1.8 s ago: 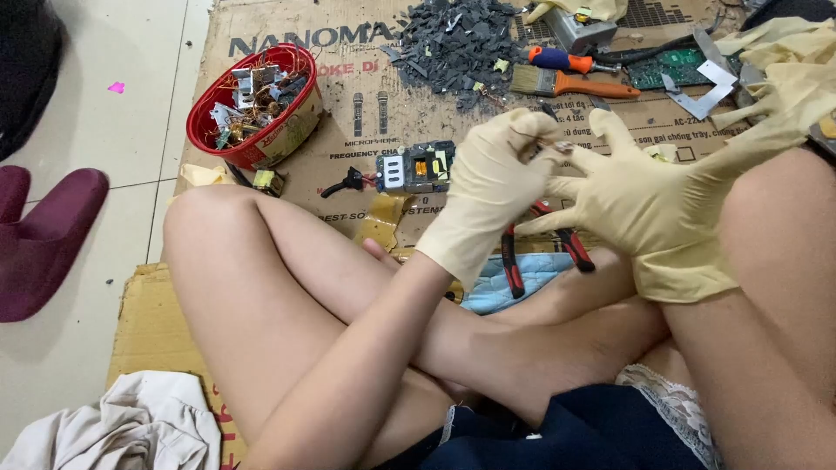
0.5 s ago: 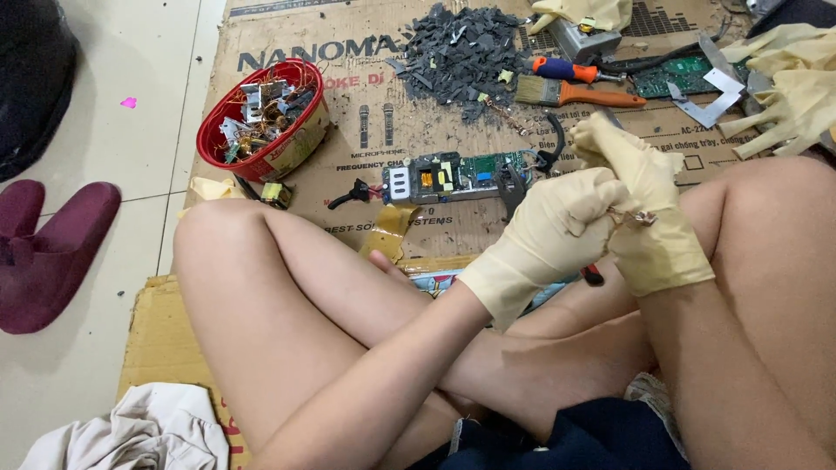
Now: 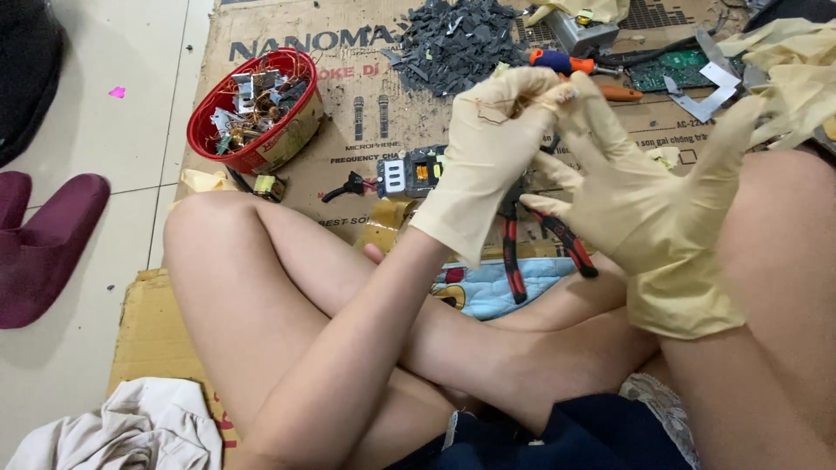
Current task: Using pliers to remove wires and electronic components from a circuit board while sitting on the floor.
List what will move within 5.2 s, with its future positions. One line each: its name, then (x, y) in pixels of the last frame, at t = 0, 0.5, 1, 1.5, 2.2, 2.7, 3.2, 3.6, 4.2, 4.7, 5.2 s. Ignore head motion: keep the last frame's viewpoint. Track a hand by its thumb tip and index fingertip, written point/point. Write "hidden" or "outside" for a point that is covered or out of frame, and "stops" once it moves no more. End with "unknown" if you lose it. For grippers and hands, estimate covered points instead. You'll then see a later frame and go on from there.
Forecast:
tangled copper wire coil: (512, 110) (520, 122) (495, 119) hidden hidden (551, 163) (560, 166) (565, 180) (565, 173) (566, 169) (544, 152)
left hand: (563, 97)/(566, 84) (543, 113)/(548, 114) (520, 112)/(523, 107) (513, 134)/(465, 49) (513, 142)/(513, 146) (545, 175)/(546, 170) (555, 182)/(556, 177) (563, 182)/(554, 200) (554, 176)/(542, 193) (554, 174)/(542, 195) (527, 146)/(532, 160)
right hand: (749, 119)/(577, 72) (733, 126)/(558, 111) (724, 118)/(571, 113) (766, 151)/(609, 88) (581, 231)/(633, 67) (559, 181)/(558, 153) (570, 166)/(564, 182) (587, 166)/(564, 198) (568, 185)/(565, 182) (565, 173)/(560, 173) (553, 171)/(550, 165)

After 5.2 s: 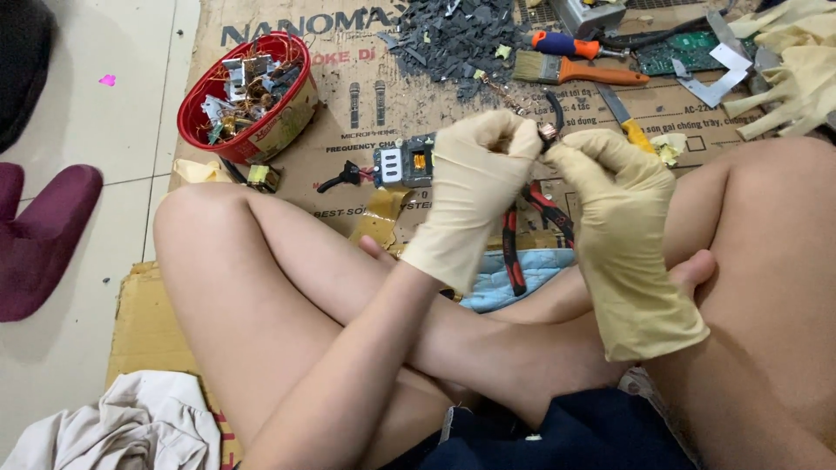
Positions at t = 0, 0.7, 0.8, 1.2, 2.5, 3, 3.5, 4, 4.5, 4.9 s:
tangled copper wire coil: (547, 134) (547, 139) (540, 136) (525, 145) (540, 153) (526, 154) (511, 119) (500, 134) (530, 104) (565, 114)
left hand: (530, 128)/(535, 143) (527, 119)/(541, 127) (515, 116)/(530, 121) (503, 106)/(520, 118) (536, 140)/(531, 125) (516, 141)/(513, 128) (462, 132)/(476, 117) (435, 124)/(441, 132) (483, 107)/(490, 108) (518, 110)/(524, 112)
right hand: (557, 155)/(554, 148) (548, 157)/(552, 153) (551, 156)/(558, 149) (541, 168)/(541, 156) (577, 140)/(576, 182) (570, 152)/(578, 176) (669, 139)/(679, 153) (548, 164)/(550, 115) (544, 111)/(533, 104) (576, 79)/(578, 70)

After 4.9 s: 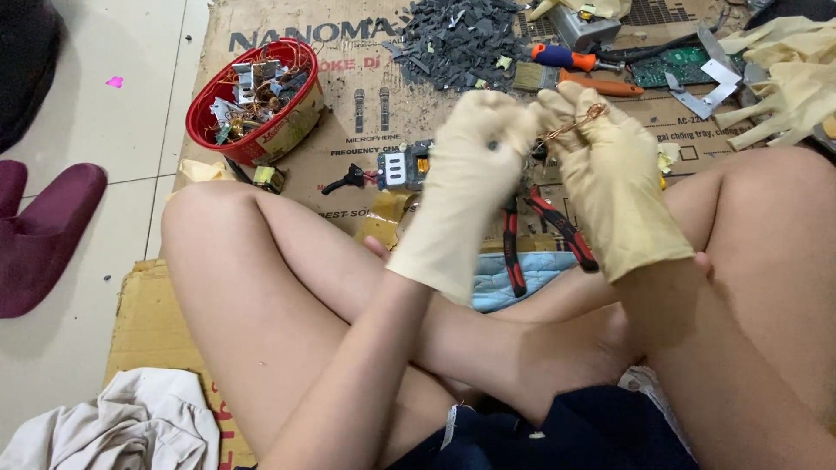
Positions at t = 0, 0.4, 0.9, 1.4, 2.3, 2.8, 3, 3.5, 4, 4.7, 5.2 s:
tangled copper wire coil: (570, 125) (620, 118) (564, 173) (527, 204) (588, 192) (596, 204) (574, 195) (567, 176) (593, 175) (614, 158) (540, 168)
left hand: (526, 121)/(531, 123) (433, 49)/(463, 80) (525, 151)/(528, 138) (483, 171)/(487, 162) (534, 176)/(549, 209) (563, 192)/(556, 230) (549, 167)/(567, 203) (589, 200)/(543, 184) (556, 200)/(552, 186) (556, 206)/(516, 229) (410, 201)/(396, 214)
right hand: (580, 93)/(582, 85) (606, 99)/(601, 81) (560, 155)/(560, 109) (516, 180)/(518, 149) (582, 167)/(572, 137) (576, 176)/(509, 182) (581, 155)/(539, 156) (580, 142)/(559, 143) (573, 164)/(586, 155) (593, 140)/(579, 164) (494, 162)/(511, 181)

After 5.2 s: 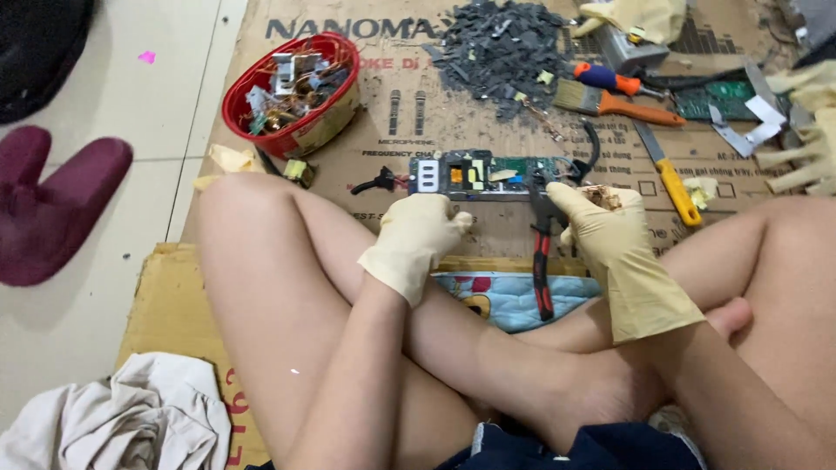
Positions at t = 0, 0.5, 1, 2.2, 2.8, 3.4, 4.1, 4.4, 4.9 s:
red and black pliers: (545, 235) (545, 235) (545, 235) (545, 235) (545, 235) (588, 235) (615, 199) (617, 209) (592, 221)
tangled copper wire coil: (601, 197) (396, 86) (330, 86) hidden hidden hidden hidden hidden hidden
small dark electronic component: hidden hidden hidden hidden (411, 82) (495, 182) (370, 55) (404, 75) (463, 111)
left hand: (466, 217)/(449, 227) (454, 209)/(439, 208) (217, 152)/(237, 168) (305, 90)/(304, 80) (400, 91)/(415, 84) (492, 181)/(488, 178) (363, 57)/(369, 64) (518, 181)/(519, 190) (467, 108)/(471, 98)
right hand: (554, 187)/(568, 207) (355, 104)/(382, 99) (328, 83)/(333, 96) (483, 170)/(473, 177) (535, 265)/(599, 237) (551, 262)/(569, 249) (610, 258)/(603, 209) (603, 258)/(580, 199) (573, 264)/(574, 239)

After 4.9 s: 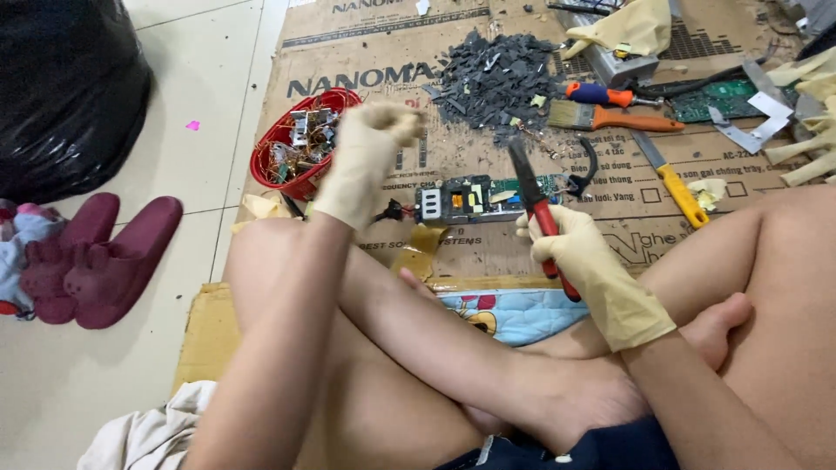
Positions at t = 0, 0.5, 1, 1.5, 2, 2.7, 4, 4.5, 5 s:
red and black pliers: (539, 211) (522, 221) (516, 223) (511, 225) (514, 227) (527, 234) (542, 234) (549, 248) (546, 249)
small dark electronic component: (415, 124) (470, 168) (467, 175) (474, 177) (485, 178) (487, 187) (492, 190) (504, 209) (501, 204)
left hand: (418, 121)/(422, 112) (464, 175)/(462, 166) (467, 179)/(464, 173) (465, 179)/(474, 177) (477, 170)/(483, 167) (465, 163)/(489, 198) (470, 171)/(493, 186) (506, 198)/(497, 205) (494, 193)/(497, 198)
right hand: (537, 256)/(534, 232) (533, 252)/(519, 228) (527, 252)/(520, 231) (512, 244)/(524, 250) (499, 240)/(516, 251) (516, 247)/(522, 263) (541, 243)/(546, 236) (539, 257)/(558, 229) (537, 260)/(551, 235)

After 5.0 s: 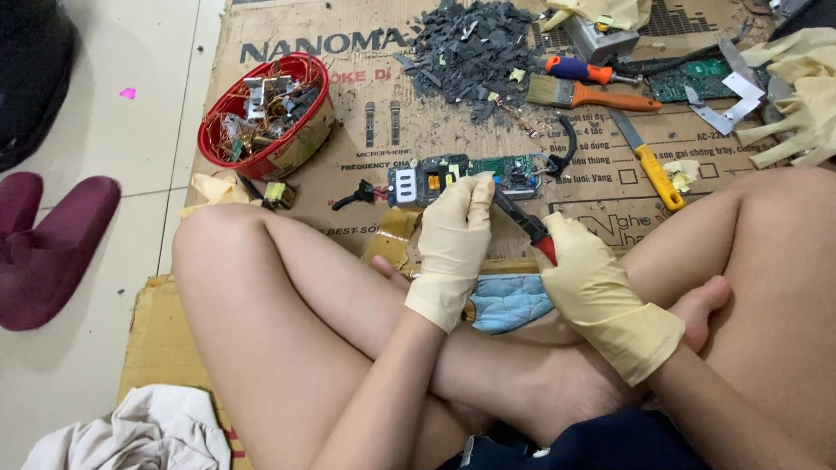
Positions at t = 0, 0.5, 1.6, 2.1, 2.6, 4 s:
red and black pliers: (541, 238) (504, 221) (487, 221) (492, 220) (491, 215) (510, 224)
small dark electronic component: (495, 192) (464, 183) (439, 186) (453, 183) (458, 189) hidden
left hand: (487, 180)/(491, 185) (459, 174)/(460, 187) (426, 173)/(438, 183) (442, 170)/(454, 183) (435, 170)/(451, 182) (441, 171)/(459, 188)
right hand: (530, 249)/(543, 221) (499, 238)/(523, 234) (487, 237)/(510, 204) (494, 238)/(513, 225) (496, 232)/(516, 229) (502, 237)/(500, 222)

